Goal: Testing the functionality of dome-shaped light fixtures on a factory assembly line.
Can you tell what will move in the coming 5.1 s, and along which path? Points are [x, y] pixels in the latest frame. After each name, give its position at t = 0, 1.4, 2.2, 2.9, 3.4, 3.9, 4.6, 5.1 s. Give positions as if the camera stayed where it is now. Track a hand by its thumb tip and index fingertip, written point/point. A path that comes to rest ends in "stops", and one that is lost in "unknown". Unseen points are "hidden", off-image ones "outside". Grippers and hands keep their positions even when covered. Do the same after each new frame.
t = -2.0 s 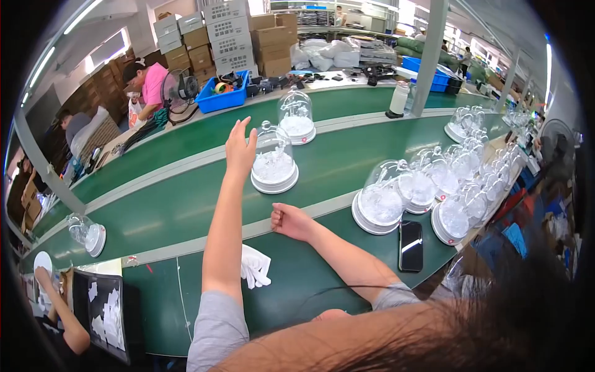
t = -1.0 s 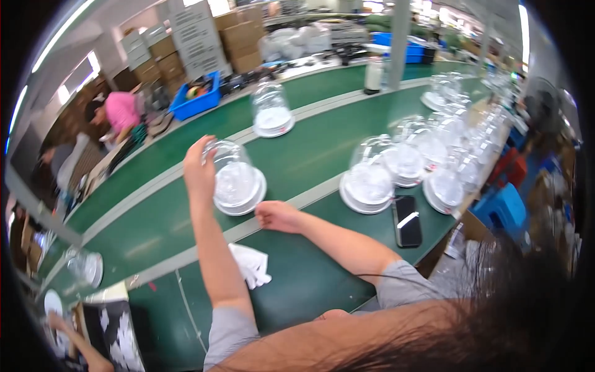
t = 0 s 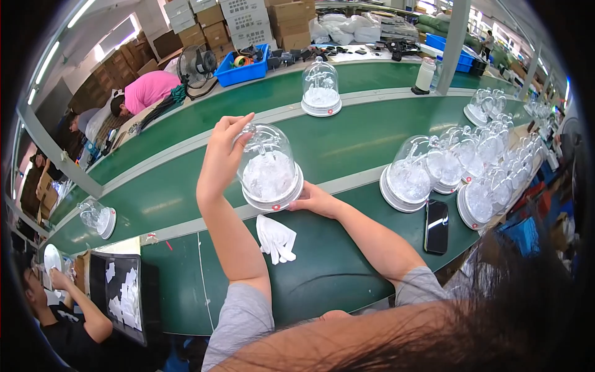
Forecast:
clear dome lamp with white base: [268, 168] [276, 163] [268, 167] [266, 179] [277, 184] [264, 186] [226, 172] [189, 180]
left hand: [250, 132]/[252, 117] [265, 169]/[273, 146] [242, 115]/[249, 109] [241, 123]/[241, 118] [257, 123]/[250, 121] [264, 122]/[253, 119] [241, 119]/[232, 116] [275, 116]/[269, 108]
right hand: [289, 205]/[285, 181] [295, 196]/[287, 189] [296, 195]/[286, 197] [304, 175]/[286, 183] [307, 176]/[291, 181] unknown

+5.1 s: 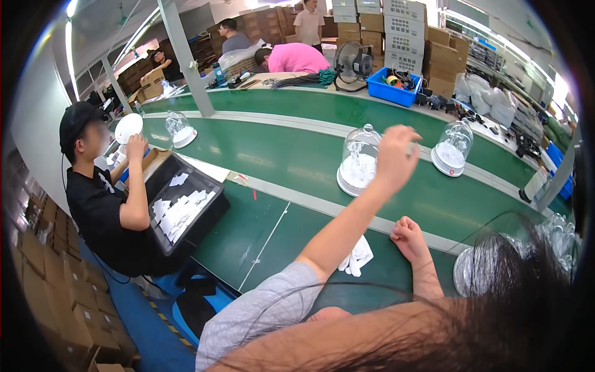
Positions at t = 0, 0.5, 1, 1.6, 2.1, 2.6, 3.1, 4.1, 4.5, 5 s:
left hand: [415, 150]/[415, 141] [438, 248]/[432, 247] [441, 250]/[434, 248] [441, 250]/[436, 248] [442, 251]/[436, 248] [443, 252]/[436, 248] [443, 251]/[436, 249] [439, 248]/[439, 247] [444, 252]/[437, 251] [441, 250]/[434, 247]

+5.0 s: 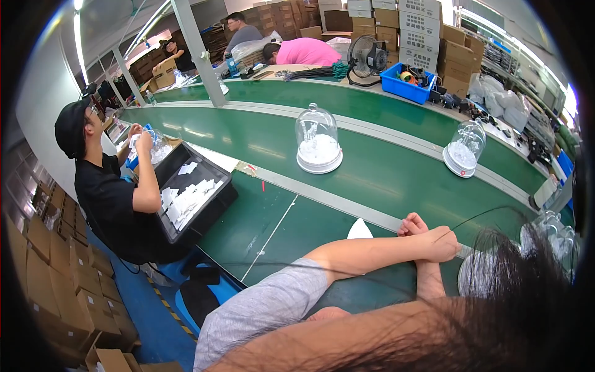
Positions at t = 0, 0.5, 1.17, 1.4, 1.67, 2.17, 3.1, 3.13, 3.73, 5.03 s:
right hand: [404, 219]/[408, 218] [403, 220]/[408, 218] [406, 222]/[411, 220] [401, 221]/[407, 218] [403, 224]/[410, 219] [402, 222]/[407, 217] [401, 223]/[414, 227] stops

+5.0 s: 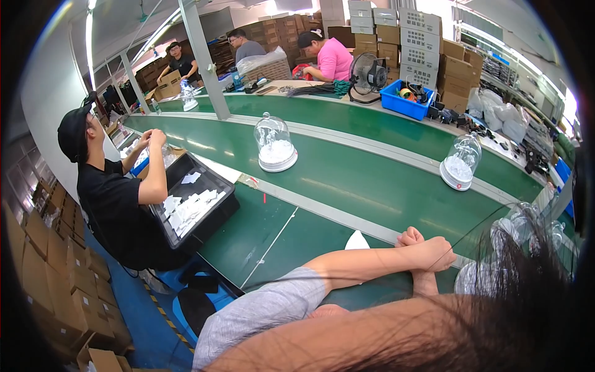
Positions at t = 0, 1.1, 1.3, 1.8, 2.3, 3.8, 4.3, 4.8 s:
clear dome lamp with white base: [510, 234] [510, 234] [510, 234] [510, 234] [510, 234] [502, 224] [481, 215] [430, 195]
left hand: [443, 265]/[435, 262] [432, 252]/[426, 252] [455, 253]/[449, 250] [409, 182]/[416, 171] [304, 162]/[305, 147] [489, 180]/[491, 173] [444, 149]/[447, 140] [408, 141]/[409, 134]
right hand: [397, 234]/[409, 239] [401, 234]/[411, 239] [398, 232]/[409, 236] [395, 235]/[409, 239] [390, 232]/[403, 235] [386, 216]/[383, 211] [385, 227]/[397, 230] [392, 227]/[395, 216]

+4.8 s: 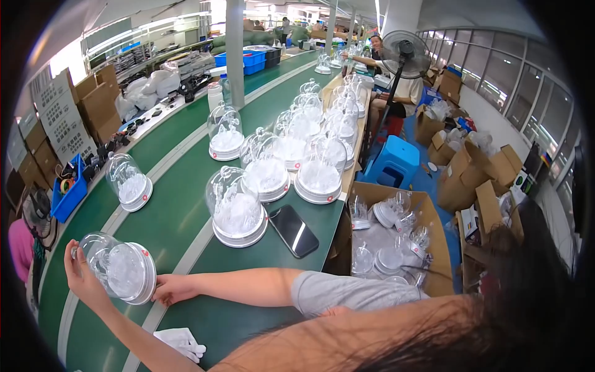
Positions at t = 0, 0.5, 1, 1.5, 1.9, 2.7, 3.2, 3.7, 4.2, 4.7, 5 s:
clear dome lamp with white base: [118, 268] [123, 277] [130, 265] [121, 272] [112, 272] [115, 299] [115, 307] [113, 302] [113, 283] [114, 283] [114, 291]
left hand: [77, 250]/[74, 242] [83, 248]/[80, 240] [89, 248]/[83, 230] [85, 252]/[84, 238] [80, 262]/[77, 249] [86, 256]/[81, 269] [81, 263]/[77, 274] [79, 276]/[78, 263] [86, 265]/[87, 255] [93, 258]/[93, 245] [91, 259]/[88, 245]
right hand: [155, 298]/[147, 289] [158, 302]/[146, 295] [157, 297]/[147, 291] [159, 294]/[148, 288] [158, 290]/[146, 277] [150, 257]/[135, 276] [154, 269]/[142, 288] [158, 283]/[151, 292] [160, 295]/[149, 285] [160, 298]/[149, 288] [165, 305]/[152, 298]

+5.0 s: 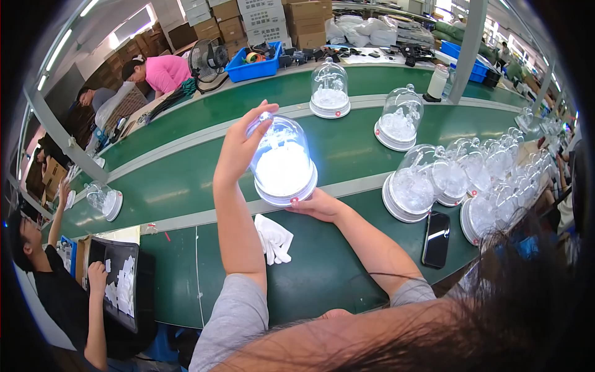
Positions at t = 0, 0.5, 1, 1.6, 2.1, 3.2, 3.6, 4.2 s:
clear dome lamp with white base: [282, 160] [280, 170] [256, 174] [207, 176] [184, 185] stops
left hand: [269, 121]/[273, 108] [277, 181]/[284, 163] [279, 136]/[276, 119] [252, 117]/[239, 111] [243, 113]/[229, 100] [214, 161]/[211, 146] [333, 210]/[337, 201] [341, 208]/[344, 198]
right hand: [292, 203]/[284, 189] [293, 206]/[284, 185] [296, 205]/[287, 186] [302, 188]/[292, 176] [303, 188]/[292, 174] [304, 183]/[294, 171] [307, 178]/[294, 171] [311, 178]/[295, 172]

